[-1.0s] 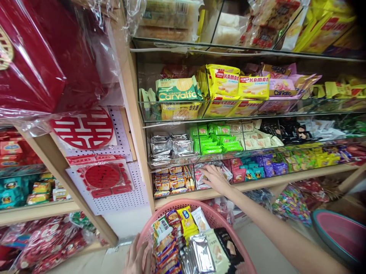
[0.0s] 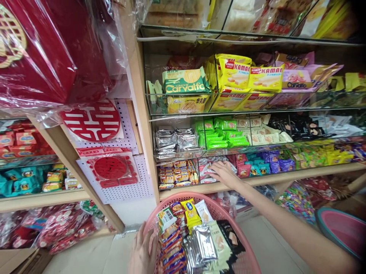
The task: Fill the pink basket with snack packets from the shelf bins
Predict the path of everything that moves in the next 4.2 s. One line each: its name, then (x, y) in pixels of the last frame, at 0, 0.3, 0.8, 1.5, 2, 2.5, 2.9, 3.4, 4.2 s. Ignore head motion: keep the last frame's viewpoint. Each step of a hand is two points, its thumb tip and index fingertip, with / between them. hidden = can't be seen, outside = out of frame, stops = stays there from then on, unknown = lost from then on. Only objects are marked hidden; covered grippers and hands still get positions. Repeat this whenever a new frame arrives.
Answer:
pink plastic basket: (199, 244) (202, 252) (202, 263) outside (204, 266) (201, 253) (199, 241) (198, 240) (204, 254)
white and pink snack packet: (220, 165) (224, 171) (202, 221) outside outside outside stops
right hand: (211, 173)/(210, 172) (219, 178)/(217, 174) (203, 223)/(197, 217) outside outside (203, 208)/(198, 203) (209, 170)/(205, 163) (208, 171)/(205, 166) (216, 181)/(212, 176)

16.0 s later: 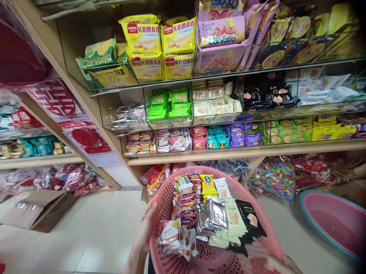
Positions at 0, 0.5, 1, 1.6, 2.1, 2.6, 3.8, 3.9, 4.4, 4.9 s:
pink plastic basket: (213, 228) (193, 201) (192, 197) (192, 191) (190, 190) (189, 197) (189, 201) (189, 202) (191, 200) (193, 204)
white and pink snack packet: hidden hidden hidden hidden hidden (177, 142) (150, 203) (150, 205) (154, 200) (159, 204)
bunch of white and pink snack packets: (182, 242) (182, 242) (182, 242) (182, 242) (182, 242) (182, 242) (182, 242) (182, 242) (168, 219) (172, 221)
left hand: (157, 203)/(156, 196) (142, 195)/(141, 192) (143, 191)/(144, 189) (147, 185)/(148, 183) (146, 183)/(148, 181) (144, 185)/(148, 182) (143, 186)/(148, 184) (143, 186)/(148, 183) (157, 214)/(154, 186) (160, 218)/(163, 198)

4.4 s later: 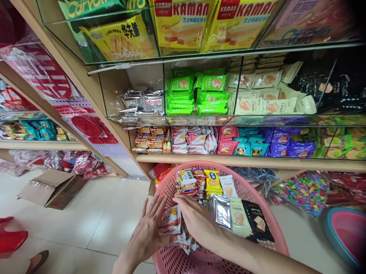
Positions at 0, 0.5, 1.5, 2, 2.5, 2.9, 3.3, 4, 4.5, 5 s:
white and pink snack packet: (171, 221) (175, 222) (177, 230) (175, 229) (175, 229) (174, 231) (173, 229) stops
bunch of white and pink snack packets: (185, 240) (188, 236) (188, 236) (186, 235) (186, 235) (185, 234) (185, 232) (186, 235) (188, 233) (185, 231)
left hand: (174, 238)/(169, 198) (177, 242)/(180, 214) (171, 249)/(181, 215) (173, 247)/(180, 215) (170, 246)/(181, 216) (170, 245)/(181, 216) (169, 244)/(180, 217) (170, 246)/(180, 218) (166, 242)/(180, 218) (167, 242)/(179, 216)
right hand: (184, 212)/(170, 202) (200, 255)/(194, 242) (190, 251)/(188, 245) (191, 235)/(191, 228) (188, 236)/(188, 235) (188, 241)/(191, 242) (190, 239)/(192, 242) (190, 238)/(192, 241) (196, 248)/(191, 238) (181, 245)/(179, 228)

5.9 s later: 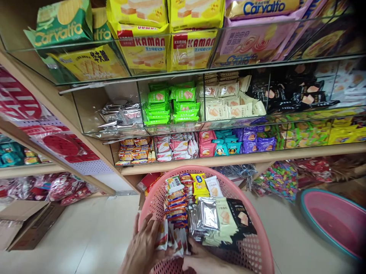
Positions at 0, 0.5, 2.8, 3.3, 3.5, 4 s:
pink plastic basket: (205, 231) (204, 226) hidden (203, 214) (203, 222) (202, 232)
pink snack packet: (207, 136) (207, 136) (209, 135) (219, 136) (234, 149) (217, 273)
left hand: (168, 246)/(164, 224) (158, 232)/(156, 205) unknown

